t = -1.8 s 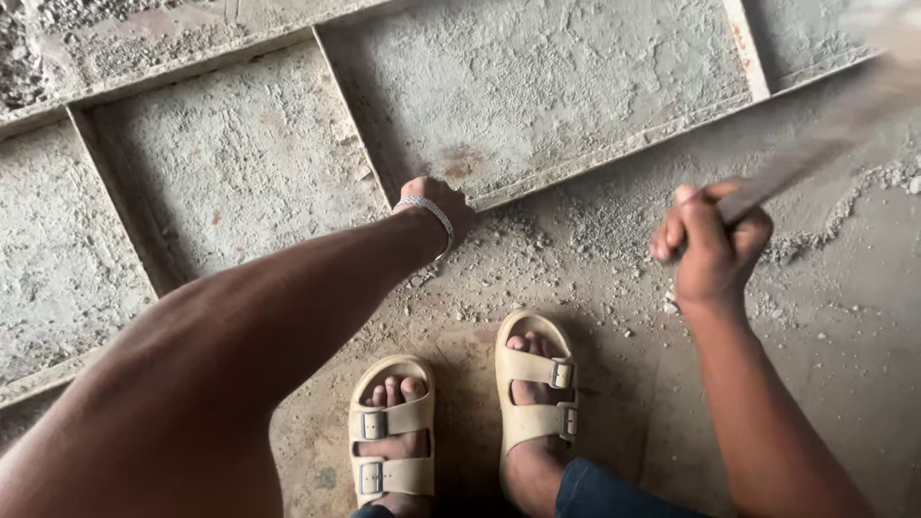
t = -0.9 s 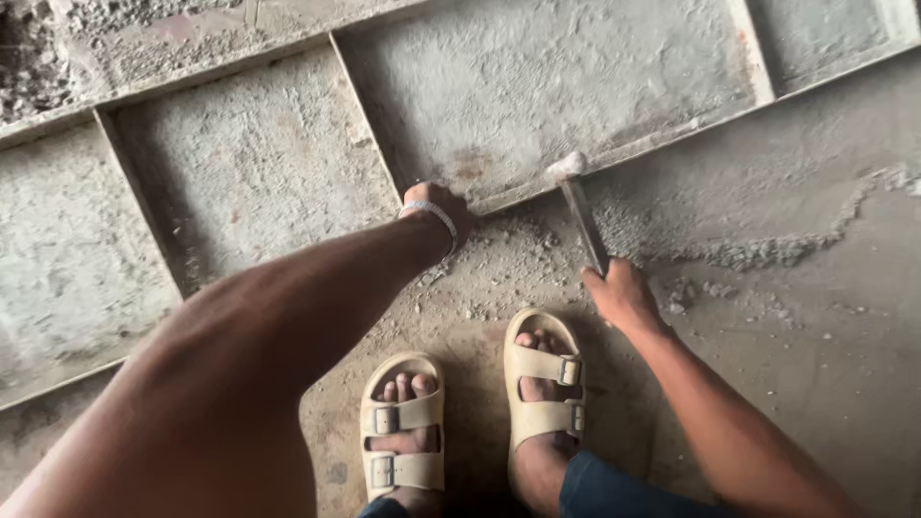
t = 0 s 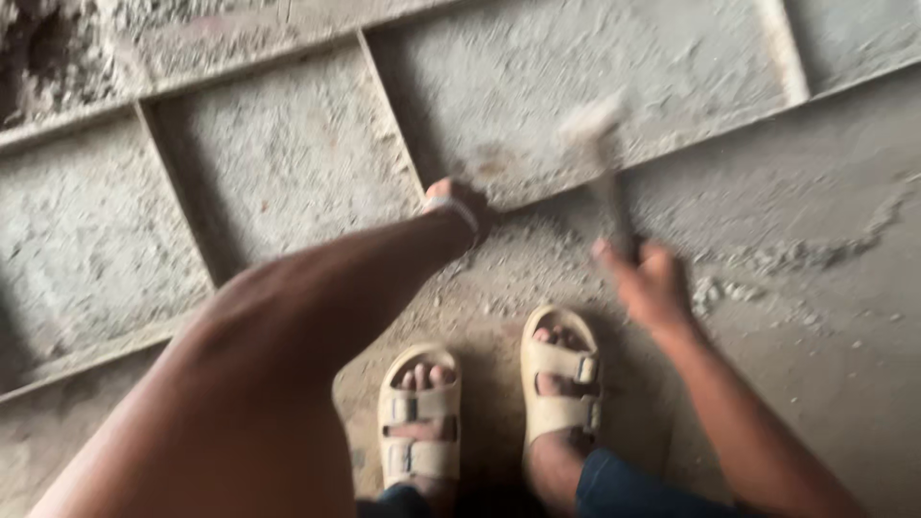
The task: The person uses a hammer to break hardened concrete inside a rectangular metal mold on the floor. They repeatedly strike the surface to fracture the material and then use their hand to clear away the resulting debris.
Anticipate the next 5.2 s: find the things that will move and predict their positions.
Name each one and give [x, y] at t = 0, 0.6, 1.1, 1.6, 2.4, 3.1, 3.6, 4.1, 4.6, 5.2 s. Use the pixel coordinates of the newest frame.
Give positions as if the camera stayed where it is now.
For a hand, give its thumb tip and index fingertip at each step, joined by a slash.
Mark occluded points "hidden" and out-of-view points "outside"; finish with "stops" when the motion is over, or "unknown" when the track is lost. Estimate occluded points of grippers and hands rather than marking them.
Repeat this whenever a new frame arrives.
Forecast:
hammer with dark metal handle: [610, 187] [574, 227] [554, 225] [713, 151] [521, 242] [517, 231] [718, 151] [694, 102] [589, 196] [622, 211]
long rectangular metal mold with dividers: [429, 129] [426, 141] [418, 132] [410, 145] [406, 148] [405, 138] [426, 141] [427, 139] [432, 148] [447, 136]
left hand: [480, 232]/[482, 222] [474, 234]/[470, 221] [413, 259]/[390, 244] [422, 273]/[393, 244] [378, 272]/[371, 256] [390, 280]/[386, 252] [397, 282]/[385, 259] [398, 274]/[390, 253] [448, 246]/[447, 216] [506, 235]/[501, 228]
right hand: [603, 245]/[618, 268] [578, 271]/[603, 296] [567, 261]/[592, 276] [617, 209]/[617, 235] [554, 276]/[571, 275] [543, 276]/[563, 277] [623, 194]/[621, 227] [623, 196]/[640, 230] [599, 254]/[620, 260] [623, 279]/[642, 287]

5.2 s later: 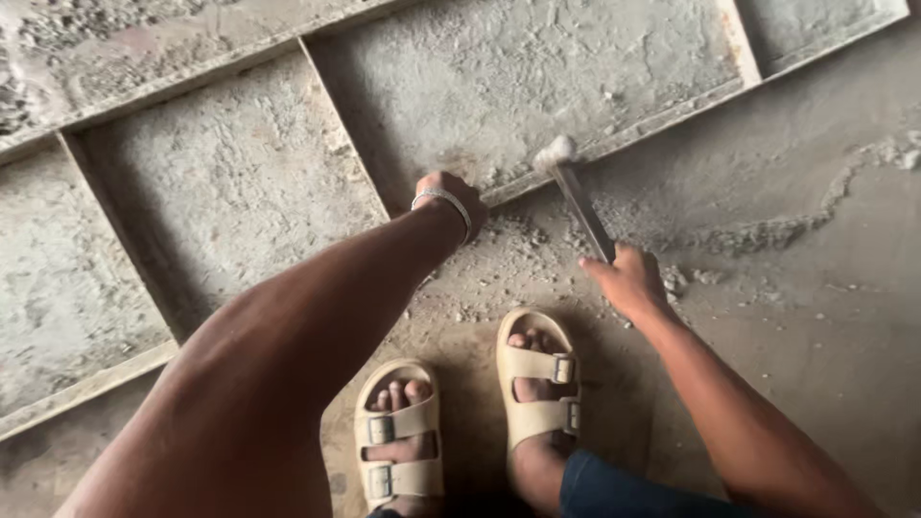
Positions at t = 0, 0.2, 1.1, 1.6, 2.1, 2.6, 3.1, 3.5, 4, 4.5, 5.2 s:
hammer with dark metal handle: [578, 201] [709, 122] [840, 120] [849, 61] [695, 138] [665, 151] [632, 177] [603, 181] [551, 209] [773, 146] [760, 188]
long rectangular metal mold with dividers: [396, 141] [395, 150] [412, 138] [404, 144] [412, 145] [400, 149] [402, 143] [410, 127] [432, 115] [410, 138] [413, 136]
left hand: [466, 236]/[461, 229] [465, 235]/[457, 228] [456, 237]/[444, 227] [460, 235]/[456, 226] [458, 235]/[459, 226] [456, 230]/[450, 220] [446, 229]/[445, 219] [499, 203]/[496, 191] [499, 191]/[491, 185] [359, 272]/[355, 274] [476, 269]/[435, 247]
right hand: [584, 269]/[604, 275] [646, 210]/[665, 228] [737, 166]/[736, 182] [729, 156]/[743, 169] [686, 198]/[701, 204] [682, 221]/[692, 219] [653, 215]/[681, 215] [596, 252]/[604, 256] [568, 278]/[570, 276] [705, 227]/[714, 237] [734, 254]/[739, 265]

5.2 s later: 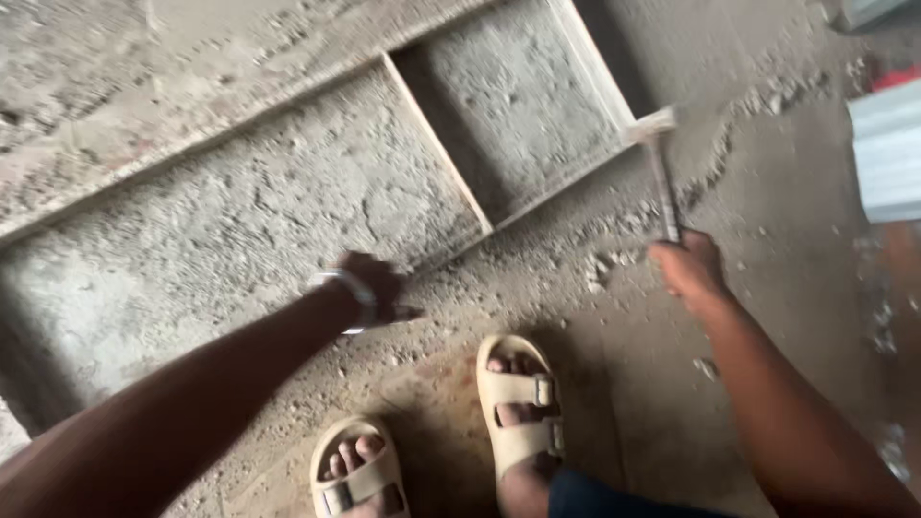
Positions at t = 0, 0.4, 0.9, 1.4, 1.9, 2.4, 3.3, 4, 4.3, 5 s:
hammer with dark metal handle: [662, 176] [654, 182] [775, 88] [719, 109] [582, 203] [563, 237] [661, 155] [663, 159] [537, 242] [578, 231]
long rectangular metal mold with dividers: [317, 201] [337, 197] [332, 209] [329, 215] [327, 219] [315, 220] [308, 222] [312, 218] [312, 215] [319, 223]
left hand: [412, 318]/[369, 304] [419, 287]/[406, 283] [414, 296]/[406, 288] [413, 299]/[408, 290] [415, 300]/[406, 290] [414, 298]/[412, 289] [415, 303]/[408, 289] [417, 295]/[414, 285] [417, 298]/[410, 283] [412, 298]/[403, 285]
right hand: [655, 242]/[662, 251] [662, 226]/[669, 233] [687, 183]/[699, 189] [666, 208]/[678, 215] [611, 262]/[620, 268] [587, 293]/[598, 295] [605, 250]/[620, 265] [608, 252]/[621, 265] [558, 308]/[571, 309] [588, 285]/[605, 280]

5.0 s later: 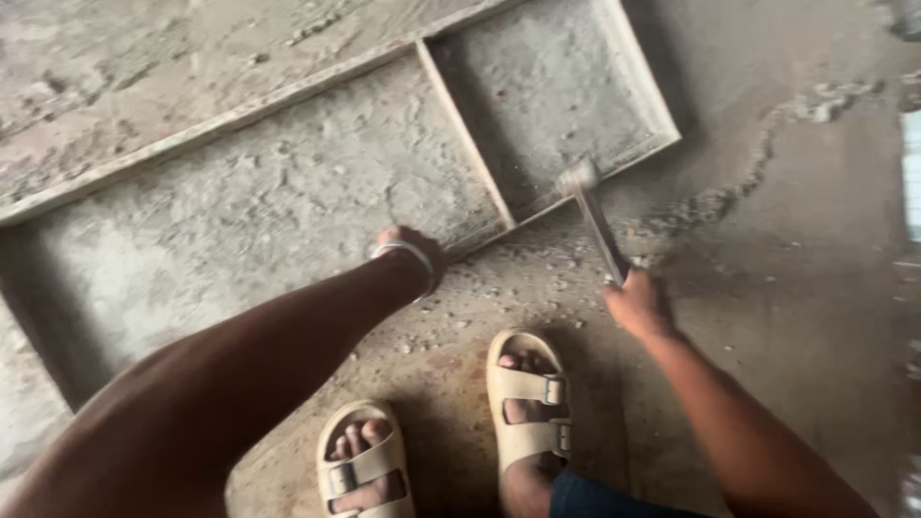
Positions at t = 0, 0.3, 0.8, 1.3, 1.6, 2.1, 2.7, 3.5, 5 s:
hammer with dark metal handle: [597, 223] [680, 158] [646, 189] [714, 128] [614, 206] [753, 145] [809, 113] [798, 72] outside
long rectangular metal mold with dividers: [338, 199] [340, 194] [315, 208] [309, 212] stops
left hand: [425, 279]/[417, 266] [425, 282]/[416, 270] [421, 272]/[414, 265] [424, 163]/[386, 112] [456, 294]/[422, 197] [449, 295]/[434, 198] [446, 296]/[435, 196] [445, 289]/[435, 186] [437, 290]/[440, 188]
right hand: [603, 279]/[621, 275] [657, 244]/[664, 253] [644, 261]/[651, 269] [652, 211]/[659, 218] [623, 275]/[629, 278] [701, 188]/[703, 200] [726, 157]/[738, 181] [706, 153]/[710, 156] outside

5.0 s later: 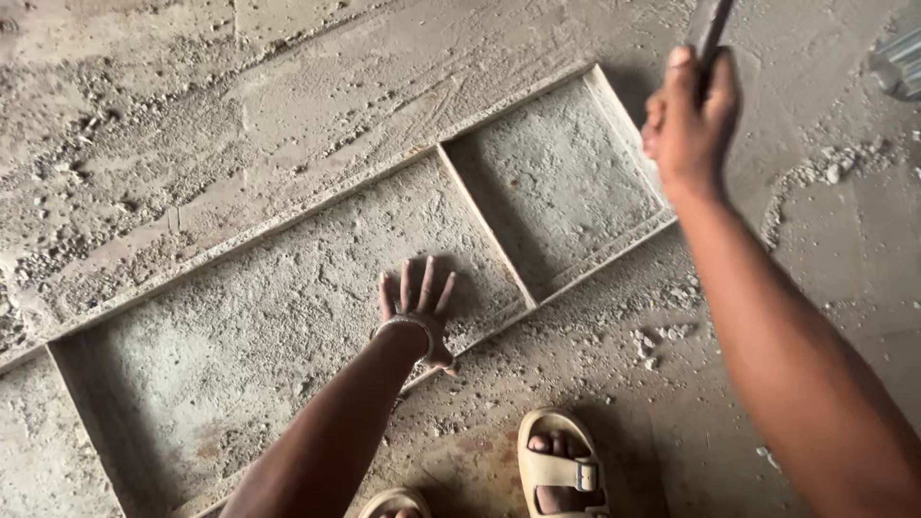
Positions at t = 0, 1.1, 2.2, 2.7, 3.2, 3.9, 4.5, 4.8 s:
hammer with dark metal handle: [709, 26] [579, 68] [605, 80] [706, 5] [625, 9] [610, 14] [569, 33] [532, 114]
left hand: [460, 378]/[456, 278] [519, 308]/[498, 238] [512, 321]/[499, 235] [518, 317]/[502, 238] [520, 312]/[505, 231] [516, 320]/[508, 225] [491, 324]/[508, 226] [488, 318]/[440, 222]
right hand: [678, 62]/[673, 80] [588, 110]/[611, 123] [599, 123]/[612, 144] [654, 58]/[654, 74] [615, 64]/[608, 88] [584, 62]/[593, 83] [561, 83]/[576, 108] [554, 138]/[566, 157]

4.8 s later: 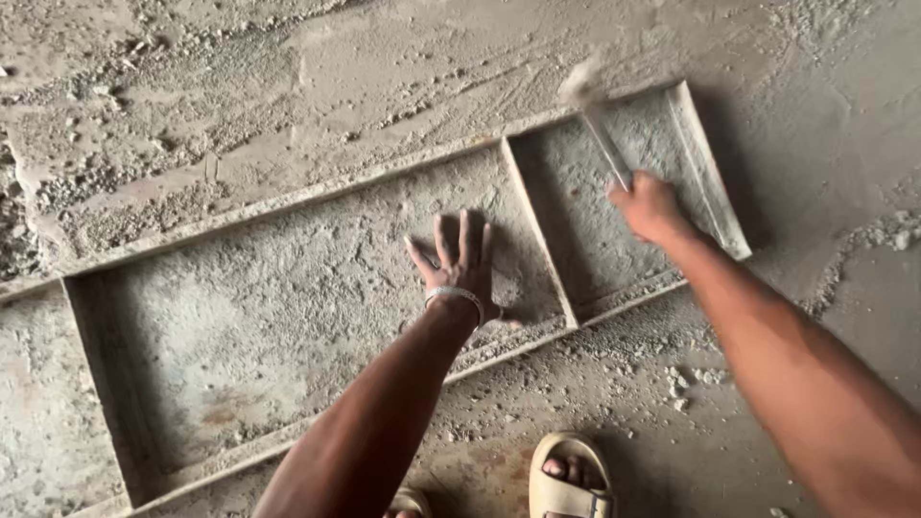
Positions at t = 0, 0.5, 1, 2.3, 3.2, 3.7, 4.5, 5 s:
hammer with dark metal handle: [599, 132] [718, 47] [630, 63] [577, 96] [748, 40] [646, 55] [774, 40] [666, 121]
left hand: [520, 334]/[485, 226] [515, 334]/[494, 225] [488, 328]/[489, 226] [488, 303]/[445, 207] [518, 334]/[488, 229] [517, 331]/[492, 227] [510, 333]/[484, 228] [506, 335]/[485, 232]
right hand: [616, 161]/[625, 183] [653, 108]/[664, 126] [620, 145]/[634, 157] [591, 186]/[606, 190] [682, 111]/[692, 122] [640, 148]/[660, 149] [711, 109]/[719, 113] [658, 178]/[668, 182]

